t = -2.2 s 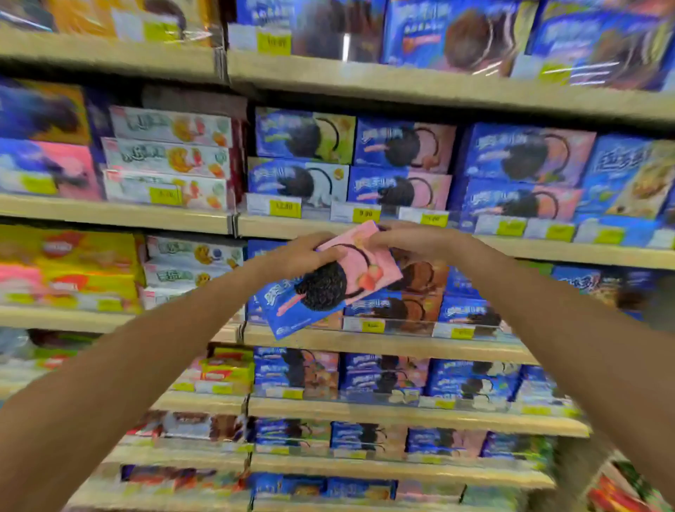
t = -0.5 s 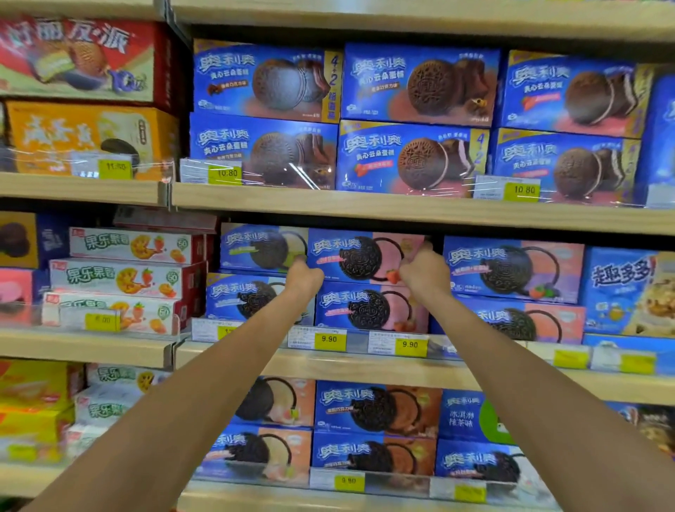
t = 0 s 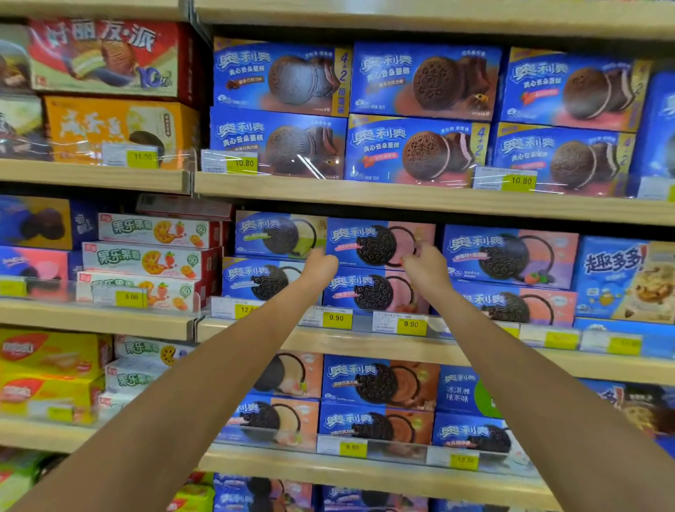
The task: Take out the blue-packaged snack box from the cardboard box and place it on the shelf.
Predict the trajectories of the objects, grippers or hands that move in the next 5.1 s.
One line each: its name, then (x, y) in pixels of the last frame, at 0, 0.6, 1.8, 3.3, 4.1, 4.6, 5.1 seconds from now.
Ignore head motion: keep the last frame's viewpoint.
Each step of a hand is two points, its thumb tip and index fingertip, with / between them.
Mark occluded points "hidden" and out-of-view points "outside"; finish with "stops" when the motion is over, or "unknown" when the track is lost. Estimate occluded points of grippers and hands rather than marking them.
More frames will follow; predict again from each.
blue and green Oreo box: hidden hidden outside outside outside (400, 437) (296, 296)
left hand: (330, 267)/(336, 251) (258, 381)/(271, 373) outside outside outside (356, 404)/(325, 376) (250, 276)/(247, 277)
right hand: (409, 260)/(404, 252) (330, 367)/(311, 373) outside outside outside (400, 432)/(396, 404) (343, 293)/(370, 263)

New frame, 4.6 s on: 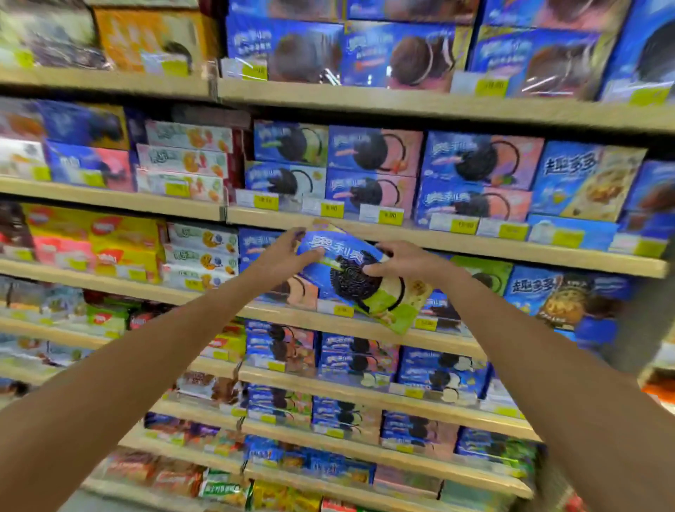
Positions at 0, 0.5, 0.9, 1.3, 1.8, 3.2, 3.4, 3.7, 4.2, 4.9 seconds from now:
blue and green Oreo box: (362, 277) (297, 185) (279, 150) (281, 145) (285, 143) hidden hidden hidden hidden hidden
left hand: (329, 247)/(314, 238) (261, 164)/(261, 169) (246, 145)/(232, 140) (250, 153)/(235, 143) (252, 161)/(250, 144) (284, 379)/(289, 377) (284, 444)/(287, 440) unknown
right hand: (358, 268)/(363, 259) (332, 182)/(356, 161) (306, 165)/(324, 154) (301, 159)/(320, 149) (317, 159)/(325, 149) (330, 382)/(320, 390) (330, 460)/(320, 467) outside outside outside

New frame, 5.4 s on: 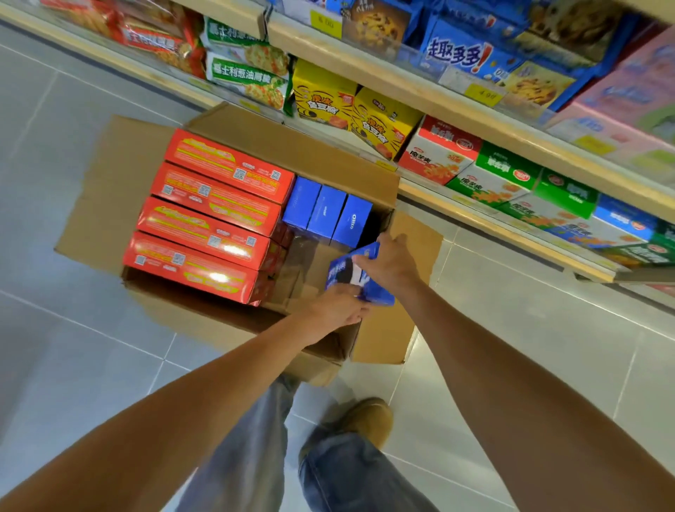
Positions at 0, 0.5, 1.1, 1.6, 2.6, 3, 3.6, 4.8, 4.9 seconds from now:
blue Oreo box with milk splash: (361, 274) (448, 256) hidden hidden hidden hidden hidden hidden hidden
left hand: (364, 311)/(367, 307) (357, 180)/(379, 142) unknown
right hand: (359, 254)/(377, 243) (466, 203)/(483, 140) unknown

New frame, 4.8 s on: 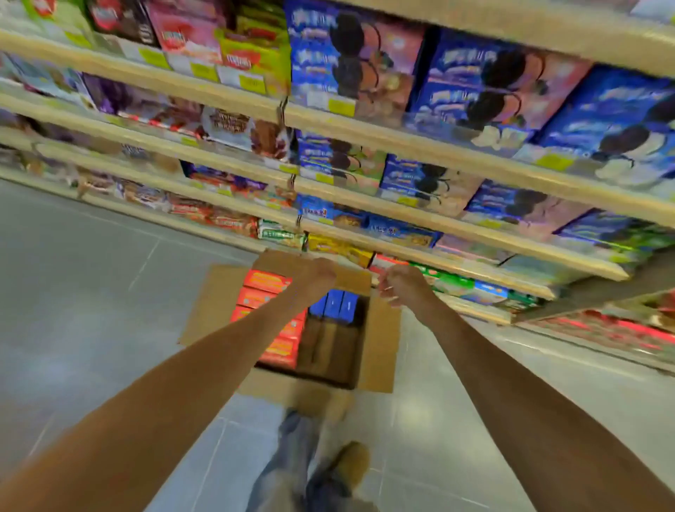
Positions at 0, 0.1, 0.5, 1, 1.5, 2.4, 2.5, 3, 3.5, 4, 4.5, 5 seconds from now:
light blue and green Oreo box: (349, 307) (349, 307) (349, 307) (344, 298) (350, 307) (394, 275) (400, 268) (610, 33) hidden hidden hidden hidden
left hand: (347, 283)/(349, 274) (341, 302)/(349, 301) (337, 327)/(342, 324) (339, 318)/(340, 303) (342, 326)/(346, 320) (396, 269)/(404, 235) (414, 256)/(416, 214) outside unknown
right hand: (389, 279)/(380, 283) (385, 299)/(379, 299) (365, 321)/(361, 317) (355, 318)/(358, 312) (351, 314)/(354, 318) (403, 269)/(406, 269) (405, 253)/(411, 256) outside unknown

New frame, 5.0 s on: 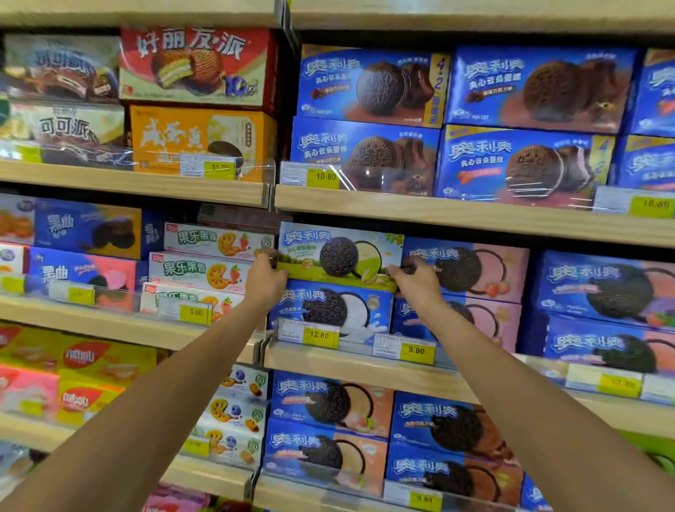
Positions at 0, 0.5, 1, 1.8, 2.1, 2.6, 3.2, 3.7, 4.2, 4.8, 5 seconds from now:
left hand: (285, 271)/(277, 256) (273, 273)/(264, 253) (318, 353)/(322, 350) outside outside unknown
right hand: (387, 264)/(396, 263) (391, 282)/(397, 269) (406, 351)/(393, 347) outside outside outside outside outside outside outside (404, 487)/(407, 455)

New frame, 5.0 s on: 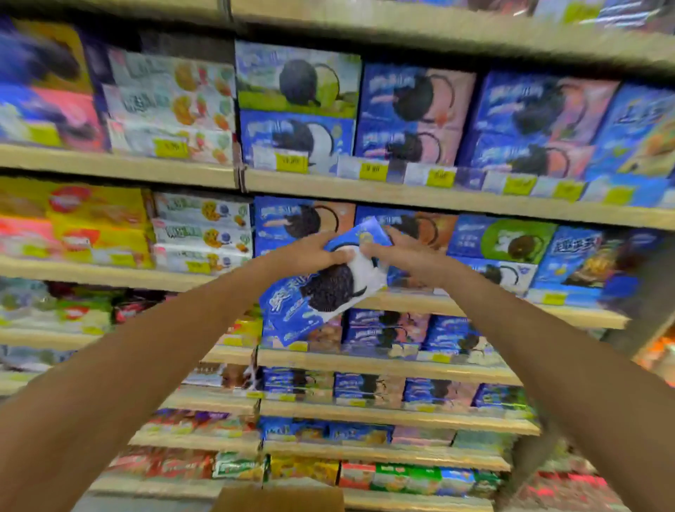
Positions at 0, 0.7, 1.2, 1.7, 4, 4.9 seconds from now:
blue Oreo box with milk splash: (327, 283) (360, 170) (421, 124) (422, 132) hidden hidden
left hand: (359, 254)/(352, 243) (361, 127)/(348, 120) (371, 121)/(363, 134) (375, 139)/(362, 128) outside outside
right hand: (359, 242)/(362, 233) (399, 119)/(409, 117) (472, 97)/(475, 110) (464, 119)/(479, 116) outside outside

